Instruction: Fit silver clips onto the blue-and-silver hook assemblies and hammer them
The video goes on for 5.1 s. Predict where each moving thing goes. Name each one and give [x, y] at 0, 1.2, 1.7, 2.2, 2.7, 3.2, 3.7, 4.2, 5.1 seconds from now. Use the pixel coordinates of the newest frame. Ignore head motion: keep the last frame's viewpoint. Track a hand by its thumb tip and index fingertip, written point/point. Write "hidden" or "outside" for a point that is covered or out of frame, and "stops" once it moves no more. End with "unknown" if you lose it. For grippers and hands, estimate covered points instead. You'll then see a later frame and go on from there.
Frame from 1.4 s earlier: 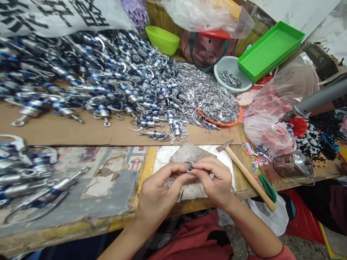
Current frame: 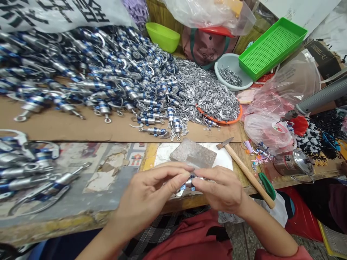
wooden-handled hammer: [246, 171] [246, 171] [246, 171] [242, 161] [234, 178] [237, 175] [241, 172] [244, 169] [244, 169]
blue-and-silver hook assembly: [191, 181] [197, 175] stops
left hand: [187, 177]/[192, 179] [195, 174]/[177, 149] [194, 174]/[175, 149] [193, 172]/[174, 148] [195, 172]/[173, 147] [190, 175]/[191, 172] [193, 173]/[195, 168] [190, 177]/[195, 172] [196, 174]/[185, 155]
right hand: [201, 187]/[190, 186] [207, 154]/[200, 159] [214, 174]/[196, 170] [234, 169]/[230, 157] [233, 182]/[219, 167] [220, 138]/[216, 136] [208, 137]/[203, 135] [198, 179]/[192, 174] [219, 137]/[215, 138]

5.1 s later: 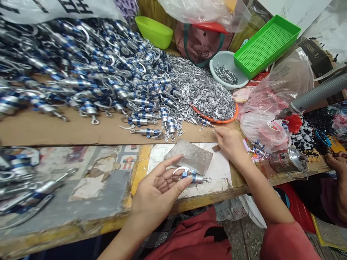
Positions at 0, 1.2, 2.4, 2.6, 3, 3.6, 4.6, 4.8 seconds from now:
wooden-handled hammer: [241, 169] [241, 169] [232, 181] [242, 169] [241, 172] stops
left hand: [192, 176]/[181, 156] [190, 179]/[189, 162] [191, 176]/[176, 148] [191, 178]/[186, 170] [186, 178]/[186, 178] [187, 175]/[189, 171] [189, 183]/[192, 178] [189, 184]/[192, 183]
right hand: [216, 136]/[212, 138] [200, 176]/[190, 177] [227, 178]/[218, 163] [231, 162]/[229, 150] [186, 136]/[182, 139] [202, 128]/[195, 130] [204, 191]/[199, 189] [207, 191]/[197, 192]

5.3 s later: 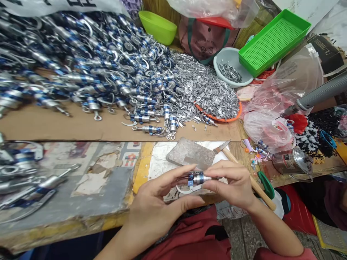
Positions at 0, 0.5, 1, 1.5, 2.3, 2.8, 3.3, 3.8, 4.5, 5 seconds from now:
wooden-handled hammer: [246, 173] [246, 173] [246, 173] [246, 173] [246, 173] [246, 173] [246, 173] [244, 172] [237, 179] [246, 160]
blue-and-silver hook assembly: [196, 179] [197, 177] [194, 174] [190, 173] [191, 174] [193, 174] [193, 174] [194, 174] [194, 174] hidden
left hand: [199, 190]/[196, 170] [199, 180]/[186, 160] [194, 179]/[178, 165] [195, 177]/[177, 165] [196, 178]/[179, 165] [196, 179]/[179, 164] [195, 178]/[178, 165] [196, 178]/[178, 165] [199, 176]/[179, 164] unknown
right hand: [202, 189]/[201, 181] [195, 127]/[192, 132] [203, 162]/[195, 165] [204, 185]/[191, 182] [199, 172]/[190, 173] [190, 169]/[183, 169] [192, 168]/[186, 169] [232, 163]/[232, 155] [232, 183]/[216, 166] [237, 156]/[237, 145]

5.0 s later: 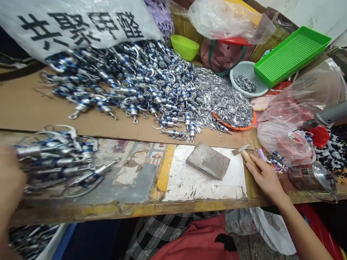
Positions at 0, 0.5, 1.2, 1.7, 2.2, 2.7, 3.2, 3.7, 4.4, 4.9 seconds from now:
wooden-handled hammer: [257, 169] [258, 171] [261, 178] stops
blue-and-silver hook assembly: [172, 133] [185, 149] [204, 172] [209, 178] [212, 180] [208, 178] [211, 180] [209, 186] [209, 183] [207, 178]
right hand: [248, 164]/[248, 153] [220, 138]/[213, 136] [218, 145]/[211, 146] [223, 147]/[217, 144] [222, 152]/[216, 150] [216, 176]/[211, 178] [217, 193]/[211, 189] [221, 190]/[211, 190] [212, 191]/[210, 184] [224, 197]/[215, 195]

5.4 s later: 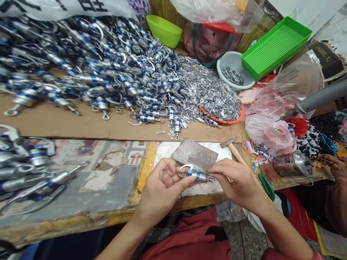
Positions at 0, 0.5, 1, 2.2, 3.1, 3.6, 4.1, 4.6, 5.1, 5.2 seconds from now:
wooden-handled hammer: [247, 169] [247, 169] [247, 169] [238, 181] [244, 176] [248, 173] stops
left hand: [196, 175]/[174, 172] [197, 175]/[175, 172] [196, 176]/[174, 174] [197, 176]/[175, 172] [192, 178]/[197, 175] [195, 174]/[198, 157] [193, 172]/[197, 176] [200, 181]/[193, 162] [197, 175]/[183, 160] [197, 175]/[182, 162]
right hand: [217, 172]/[210, 175] [193, 166]/[191, 171] [191, 166]/[187, 170] [235, 185]/[224, 169] [195, 120]/[189, 124] [200, 171]/[197, 174] [209, 186]/[199, 186] [206, 181]/[201, 178] [210, 129]/[205, 128] [211, 132]/[205, 129]

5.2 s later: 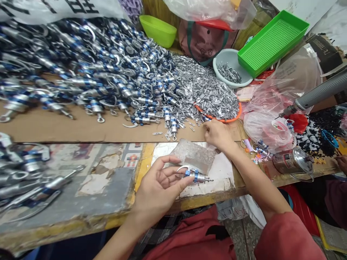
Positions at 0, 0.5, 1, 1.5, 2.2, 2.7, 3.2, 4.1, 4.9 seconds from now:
wooden-handled hammer: [246, 173] [246, 173] [244, 171] [233, 181] [247, 173] [247, 173] [247, 173] [247, 173] hidden
left hand: [195, 176]/[180, 163] [195, 176]/[179, 165] [194, 177]/[178, 165] [195, 175]/[178, 164] [190, 177]/[193, 174] [191, 175]/[193, 165] [191, 173]/[188, 169] [188, 174]/[196, 175] [197, 180]/[188, 161]
right hand: [209, 132]/[204, 128] [201, 170]/[190, 174] [234, 163]/[234, 154] [234, 184]/[217, 167] [211, 138]/[208, 137] [199, 134]/[196, 133] [200, 145]/[200, 143] [209, 188]/[199, 187] [198, 133]/[194, 135]

